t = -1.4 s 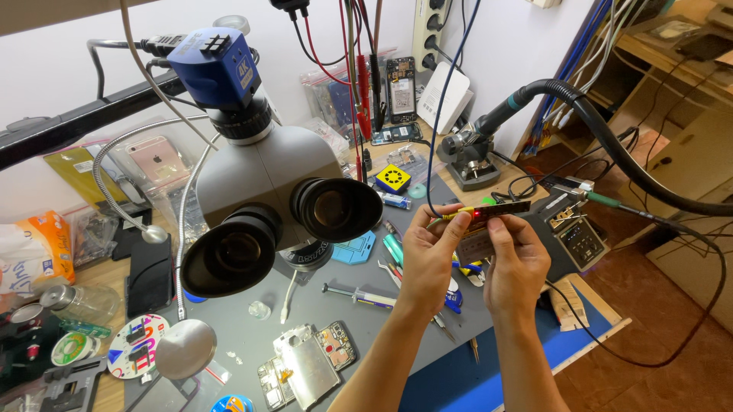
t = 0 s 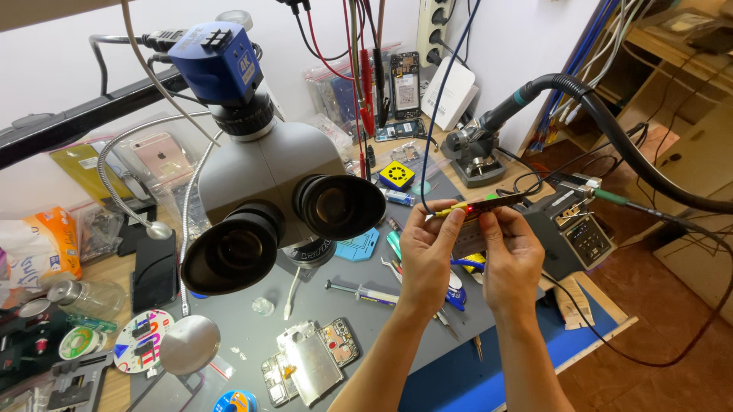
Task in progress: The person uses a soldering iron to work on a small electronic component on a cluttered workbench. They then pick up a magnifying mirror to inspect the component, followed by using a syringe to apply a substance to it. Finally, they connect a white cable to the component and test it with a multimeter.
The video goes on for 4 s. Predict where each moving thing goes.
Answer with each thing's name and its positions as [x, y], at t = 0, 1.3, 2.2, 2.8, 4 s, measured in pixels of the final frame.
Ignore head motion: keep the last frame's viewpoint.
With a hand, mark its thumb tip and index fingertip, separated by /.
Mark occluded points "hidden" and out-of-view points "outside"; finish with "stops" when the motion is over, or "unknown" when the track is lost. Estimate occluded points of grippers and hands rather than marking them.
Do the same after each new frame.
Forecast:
black battery activation board with yellow plug: [493, 204] [491, 208] [459, 212] [499, 210] [578, 228]
flat phone battery: [471, 238] [474, 243] [475, 277] [500, 271] [557, 288]
left hand: [459, 216]/[456, 202] [468, 219]/[460, 201] [430, 214]/[435, 199] [459, 210]/[469, 201] [525, 231]/[532, 227]
right hand: [488, 212]/[485, 208] [491, 219]/[489, 214] [475, 238]/[458, 240] [510, 232]/[496, 234] [574, 245]/[558, 245]

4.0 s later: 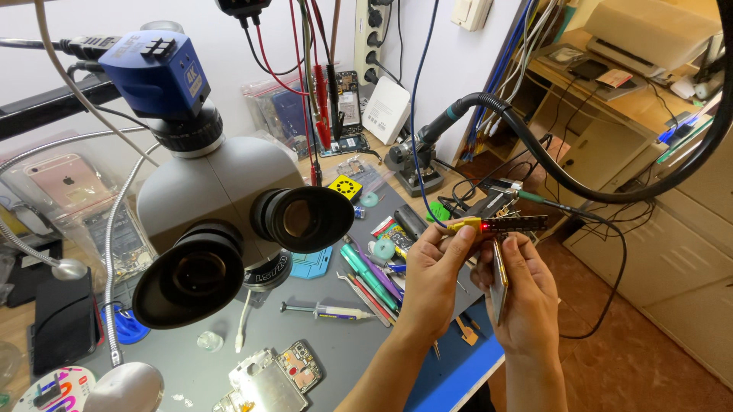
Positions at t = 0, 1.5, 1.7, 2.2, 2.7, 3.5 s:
black battery activation board with yellow plug: [512, 224] [503, 221] [500, 221] [492, 222] [491, 224] [486, 227]
flat phone battery: [499, 280] [500, 277] [498, 276] [478, 262] [474, 256] [469, 253]
left hand: [470, 231]/[474, 227] [462, 226]/[469, 221] [460, 225]/[466, 222] [452, 228]/[458, 221] [451, 232]/[456, 223] [447, 236]/[452, 226]
right hand: [509, 241]/[497, 242] [511, 238]/[497, 240] [511, 238]/[496, 242] [503, 241]/[494, 232] [497, 236]/[493, 232] [494, 234]/[492, 235]

